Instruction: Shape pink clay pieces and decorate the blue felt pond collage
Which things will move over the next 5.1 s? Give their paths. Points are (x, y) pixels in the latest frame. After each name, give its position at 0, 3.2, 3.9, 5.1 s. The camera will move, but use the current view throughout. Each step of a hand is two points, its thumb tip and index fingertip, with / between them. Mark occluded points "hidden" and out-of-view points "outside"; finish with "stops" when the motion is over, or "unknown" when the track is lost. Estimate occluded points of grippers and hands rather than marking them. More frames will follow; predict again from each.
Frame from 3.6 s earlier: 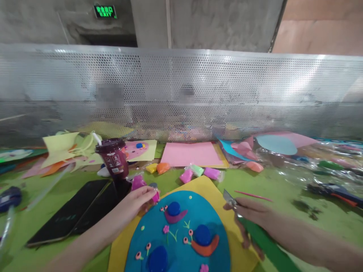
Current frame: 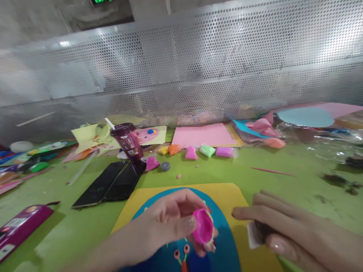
pink bottle cap: (203, 227) (219, 246) (218, 245) (212, 232)
green utility knife: (264, 232) (248, 231) (244, 235) (252, 228)
left hand: (200, 221)/(208, 213) (220, 223)/(221, 236) (220, 226)/(224, 232) (211, 217)/(217, 221)
right hand: (269, 240)/(241, 217) (256, 244)/(247, 231) (253, 246)/(244, 234) (259, 242)/(250, 228)

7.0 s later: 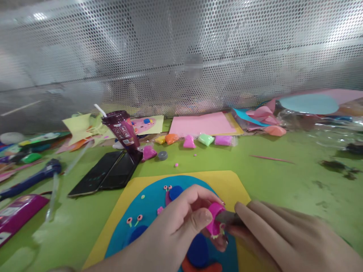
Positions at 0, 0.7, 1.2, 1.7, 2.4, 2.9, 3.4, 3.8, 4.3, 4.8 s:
green utility knife: (234, 218) (240, 211) (240, 210) (240, 211) (239, 207) (239, 208) (238, 211) (240, 209) stops
left hand: (217, 202)/(222, 209) (213, 201)/(219, 204) (212, 207)/(219, 204) (215, 209)/(218, 204) (214, 210)/(220, 201) (215, 212)/(219, 203) (216, 209)/(220, 201) (214, 205)/(219, 199) (215, 211)/(220, 201) (217, 210)/(221, 201)
right hand: (253, 230)/(238, 219) (256, 227)/(240, 212) (265, 227)/(243, 210) (269, 233)/(241, 211) (244, 228)/(238, 213) (264, 222)/(242, 211) (272, 236)/(241, 211) (261, 224)/(242, 213) (253, 220)/(240, 216) (255, 221)/(239, 211)

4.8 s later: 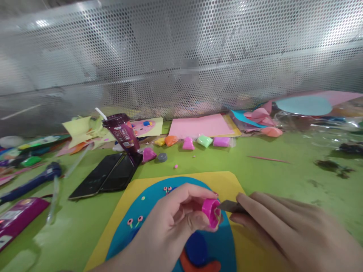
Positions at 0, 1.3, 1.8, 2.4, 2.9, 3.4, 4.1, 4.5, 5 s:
pink bottle cap: (211, 213) (211, 211) (204, 199) (225, 195) (242, 168) (244, 187) (230, 190) stops
green utility knife: (237, 208) (241, 203) (308, 250) (333, 229) outside outside (260, 184) (252, 180) (247, 179)
left hand: (214, 209)/(218, 201) (212, 209)/(215, 199) (207, 198)/(208, 188) (231, 206)/(231, 189) (248, 176)/(245, 152) (252, 192)/(249, 177) (234, 198)/(234, 186) (224, 190)/(232, 188) (223, 189)/(230, 185)
right hand: (250, 219)/(235, 210) (248, 218)/(239, 209) (278, 254)/(283, 256) (341, 268)/(331, 260) unknown

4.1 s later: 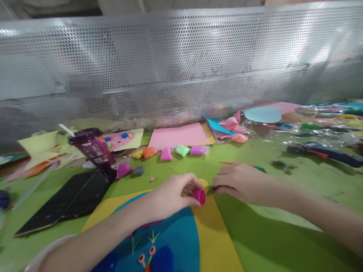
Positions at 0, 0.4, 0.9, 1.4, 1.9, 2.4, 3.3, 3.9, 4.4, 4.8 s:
green utility knife: (224, 187) (218, 184) (214, 184) (214, 188) (217, 189) (219, 190) (221, 192) (226, 191) (226, 194) (222, 197)
left hand: (202, 204)/(203, 192) (194, 197)/(201, 194) (194, 196)/(200, 191) (193, 195)/(199, 192) (192, 195)/(198, 191) (193, 196)/(199, 192) (192, 196)/(199, 192) (190, 198)/(198, 194) (196, 202)/(200, 194) (200, 207)/(202, 197)
right hand: (217, 188)/(218, 195) (211, 183)/(215, 191) (210, 183)/(215, 191) (212, 184)/(216, 192) (214, 185)/(213, 191) (215, 186)/(217, 194) (215, 188)/(218, 195) (215, 189)/(222, 200) (217, 190)/(220, 200) (223, 195)/(221, 202)

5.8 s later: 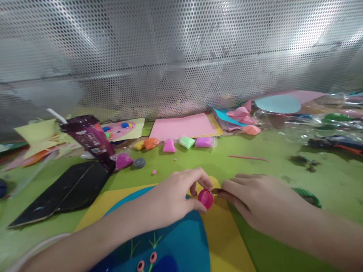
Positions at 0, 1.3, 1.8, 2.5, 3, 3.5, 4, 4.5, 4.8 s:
left hand: (205, 205)/(212, 190) (204, 205)/(204, 186) (205, 206)/(204, 186) (205, 206)/(203, 186) stops
right hand: (231, 193)/(231, 201) (228, 191)/(231, 202) (229, 193)/(231, 201) (224, 192)/(226, 200) (226, 194)/(229, 203) (225, 195)/(230, 203) (230, 196)/(228, 204) stops

